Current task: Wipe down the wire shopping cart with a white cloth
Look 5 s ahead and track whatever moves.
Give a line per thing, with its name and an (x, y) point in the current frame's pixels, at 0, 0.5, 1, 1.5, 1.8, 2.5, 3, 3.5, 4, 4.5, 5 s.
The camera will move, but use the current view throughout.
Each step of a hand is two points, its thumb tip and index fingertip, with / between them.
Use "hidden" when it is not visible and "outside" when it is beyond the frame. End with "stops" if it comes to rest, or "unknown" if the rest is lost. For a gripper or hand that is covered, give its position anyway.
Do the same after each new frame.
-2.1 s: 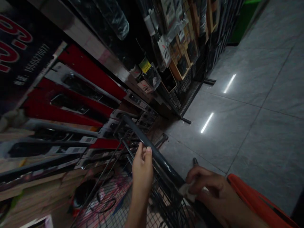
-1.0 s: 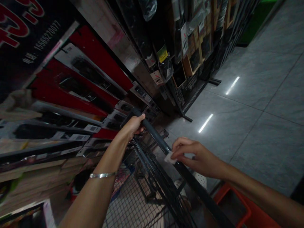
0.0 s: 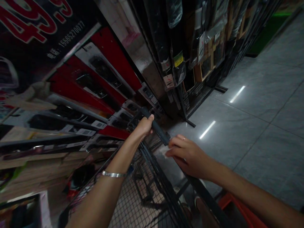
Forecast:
white cloth: (165, 152) (173, 191) (143, 152) (137, 145) (148, 162) (147, 156) (170, 204) outside (169, 200) (171, 192) (185, 185)
wire shopping cart: (135, 196) (124, 210) (117, 204) (111, 212) (116, 208) (112, 211) (112, 215) (115, 211) (112, 211) (114, 208) (132, 208)
left hand: (153, 115)/(153, 123) (141, 142)/(142, 137) (182, 206)/(176, 188) (185, 209)/(176, 185) (189, 209)/(180, 184) (175, 202)/(176, 183) (161, 200)/(163, 190) (160, 194)/(162, 184) (161, 188)/(164, 189) (163, 177)/(165, 178) (168, 171)/(170, 169)
right hand: (172, 153)/(166, 159) (185, 200)/(171, 198) (148, 154)/(142, 156) (142, 145)/(138, 149) (150, 166)/(149, 167) (146, 161)/(150, 159) (174, 211)/(172, 212) outside (174, 206)/(170, 211) (176, 198)/(172, 200) (197, 190)/(188, 197)

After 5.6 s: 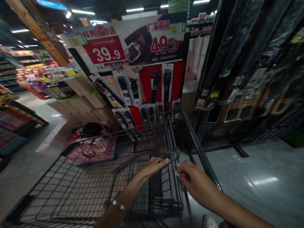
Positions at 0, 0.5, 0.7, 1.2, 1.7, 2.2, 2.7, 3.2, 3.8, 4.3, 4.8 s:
white cloth: (178, 171) (180, 178) (182, 189) outside (189, 216) outside (179, 177) outside (175, 169) (173, 153) (180, 164)
wire shopping cart: (121, 177) (118, 202) (109, 219) outside outside (111, 208) hidden hidden (107, 207) (106, 208) (104, 217)
left hand: (166, 159)/(164, 164) (169, 182)/(166, 175) (170, 220)/(171, 212) outside outside outside unknown
right hand: (183, 177)/(178, 177) (185, 182)/(179, 183) (188, 194)/(181, 194) outside outside/(186, 218) outside (187, 189)/(176, 181) outside (179, 178)/(174, 178) (169, 154)/(170, 148) (178, 169)/(175, 165)

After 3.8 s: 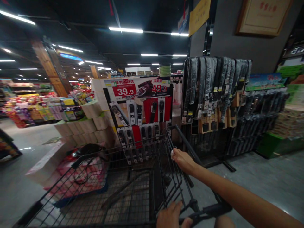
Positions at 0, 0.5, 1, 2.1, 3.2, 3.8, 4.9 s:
white cloth: (172, 153) (170, 146) (175, 150) (182, 167) (205, 169) (191, 145) (216, 194)
wire shopping cart: (126, 190) (125, 190) (127, 190) (128, 188) (129, 187) (134, 186) (136, 186)
left hand: (187, 221)/(182, 203) (187, 221)/(183, 206) (188, 215)/(184, 206) (177, 170)/(180, 177) (186, 176)/(185, 179) (185, 175)/(186, 183) (185, 174)/(187, 181)
right hand: (175, 157)/(172, 160) (168, 146)/(168, 144) (174, 153)/(172, 152) (187, 167)/(180, 166) (208, 168)/(201, 168) (191, 145)/(186, 144) (234, 202)/(220, 199)

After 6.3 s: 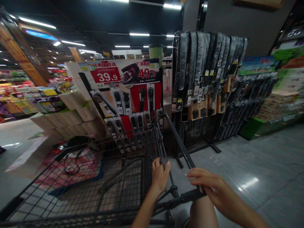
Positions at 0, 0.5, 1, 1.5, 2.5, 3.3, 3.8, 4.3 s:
white cloth: (191, 180) (183, 184) (176, 188) (187, 160) (175, 133) (188, 163) (176, 136) (176, 127)
left hand: (168, 162)/(170, 167) (168, 162)/(171, 168) (169, 163)/(171, 169) (169, 163)/(172, 170) (168, 164)/(171, 170) (170, 168)/(173, 172) stops
right hand: (201, 182)/(189, 184) (170, 203)/(162, 202) (186, 200)/(172, 198) (195, 169)/(184, 168) (179, 134)/(173, 136) (193, 165)/(185, 166) (180, 137)/(175, 138) (176, 128)/(174, 128)

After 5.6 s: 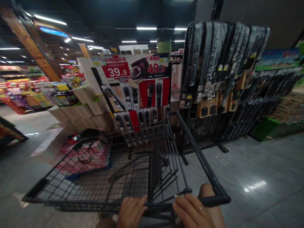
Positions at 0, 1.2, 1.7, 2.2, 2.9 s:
white cloth: (177, 209) (160, 189) (176, 189) (159, 189) (169, 183)
wire shopping cart: (131, 168) (131, 166) (134, 167) (138, 166) (143, 167)
left hand: (143, 211)/(148, 198) (157, 191)/(161, 185) (132, 196)/(134, 188) (134, 194)/(134, 190) (147, 188)/(144, 184)
right hand: (181, 212)/(172, 206) (169, 189)/(159, 184) (185, 189)/(172, 183) (166, 188)/(155, 184) (175, 182)/(165, 180)

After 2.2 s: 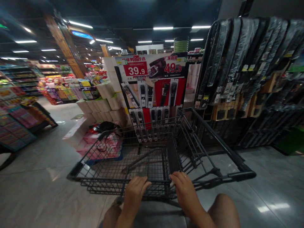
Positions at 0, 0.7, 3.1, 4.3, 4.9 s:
white cloth: (171, 182) (181, 178) hidden (185, 187) (187, 186)
wire shopping cart: (152, 158) (156, 160) (159, 165) (158, 166) (156, 167)
left hand: (149, 182)/(148, 179) (160, 179)/(157, 176) (152, 190)/(149, 189) (158, 192)/(154, 193) (158, 193)/(155, 194)
right hand: (178, 182)/(168, 177) (188, 178)/(177, 175) (201, 176)/(197, 178) (191, 189)/(179, 185) (192, 188)/(183, 185)

